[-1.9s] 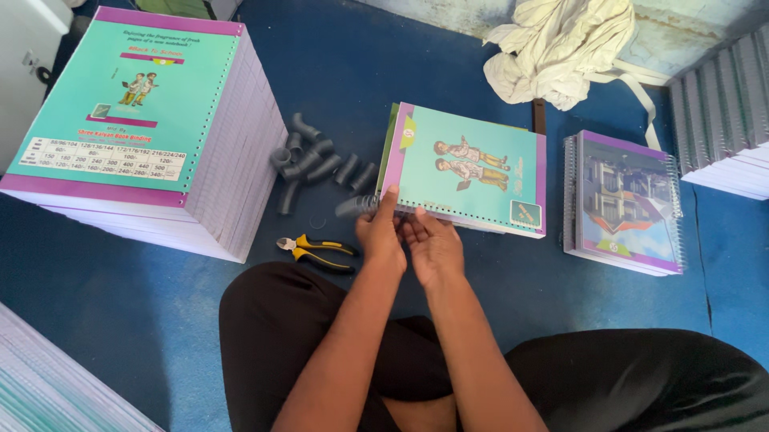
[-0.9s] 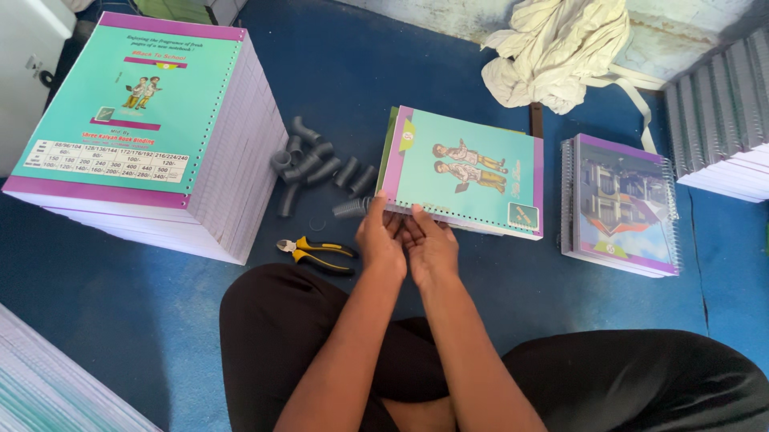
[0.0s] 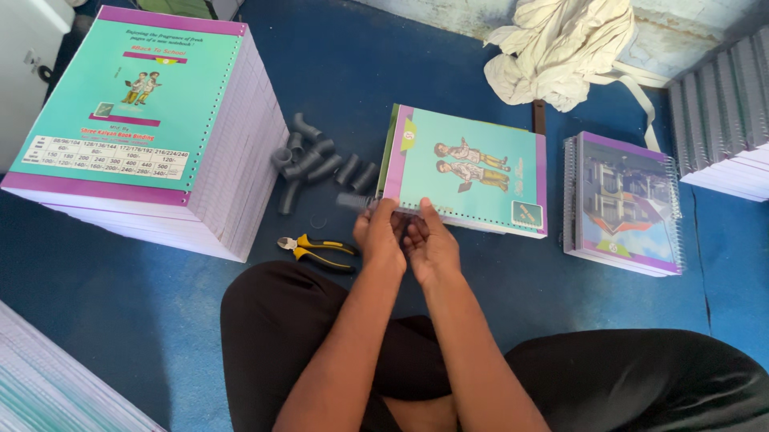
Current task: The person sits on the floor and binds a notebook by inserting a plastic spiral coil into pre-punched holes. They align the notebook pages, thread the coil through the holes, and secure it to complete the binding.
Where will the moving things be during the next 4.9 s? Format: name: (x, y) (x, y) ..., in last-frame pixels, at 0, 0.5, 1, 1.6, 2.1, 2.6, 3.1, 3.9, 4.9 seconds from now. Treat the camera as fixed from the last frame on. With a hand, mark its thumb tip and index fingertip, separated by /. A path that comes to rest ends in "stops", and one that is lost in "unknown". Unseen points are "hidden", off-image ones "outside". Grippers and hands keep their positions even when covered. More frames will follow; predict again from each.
left hand: (394, 200)/(381, 202) (390, 197)/(380, 203) (392, 202)/(382, 203) (400, 193)/(389, 200) (393, 205)/(381, 203) (392, 192)/(393, 201) (401, 201)/(383, 205) (395, 203)/(396, 206) (402, 198)/(399, 207)
right hand: (427, 202)/(421, 212) (441, 205)/(425, 211) (445, 207)/(430, 214) (429, 210)/(433, 202) (434, 197)/(426, 208) (424, 209)/(429, 208) (432, 202)/(426, 204) (436, 197)/(423, 213) (453, 208)/(435, 213)

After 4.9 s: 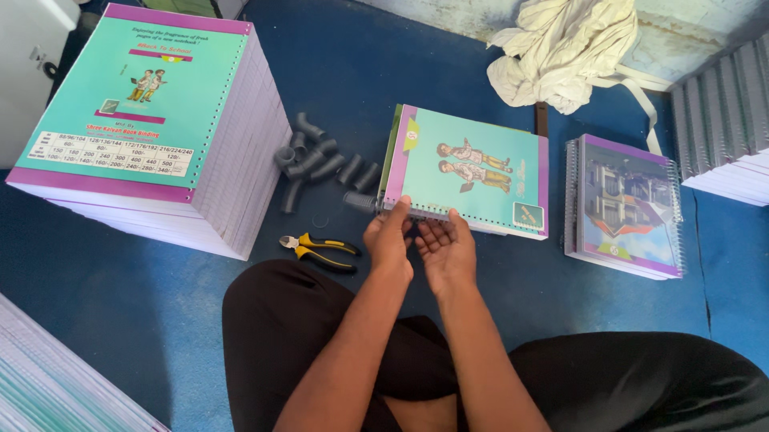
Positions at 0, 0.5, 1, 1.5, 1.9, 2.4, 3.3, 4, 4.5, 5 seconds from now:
left hand: (405, 200)/(402, 209) (397, 200)/(402, 207) (401, 198)/(391, 207) (401, 210)/(384, 203) (405, 199)/(393, 206) (398, 207)/(378, 209) (390, 202)/(390, 200) (393, 202)/(392, 199) (396, 191)/(398, 208) (408, 205)/(402, 203)
right hand: (455, 211)/(437, 215) (456, 211)/(435, 222) (440, 216)/(442, 207) (441, 202)/(434, 211) (429, 214)/(435, 207) (435, 200)/(429, 208) (445, 208)/(425, 214) (459, 206)/(438, 216) (447, 216)/(443, 214) (455, 201)/(433, 215)

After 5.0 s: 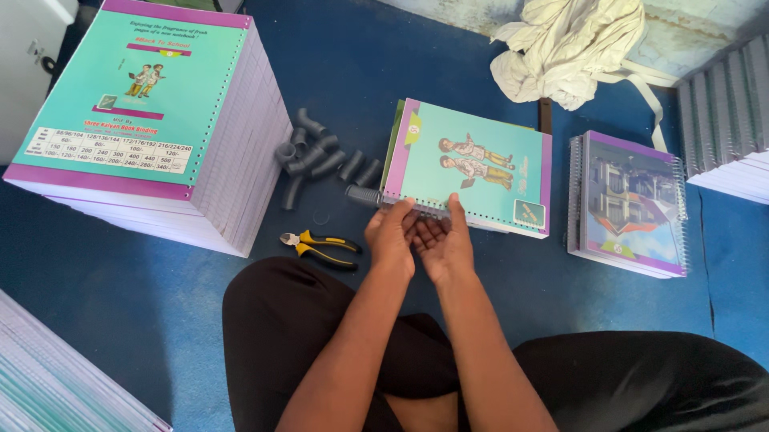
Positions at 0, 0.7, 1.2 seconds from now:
left hand: (408, 201)/(403, 199) (393, 198)/(396, 196) (398, 188)/(403, 200)
right hand: (456, 198)/(435, 211) (443, 198)/(431, 215) (431, 211)/(436, 202)

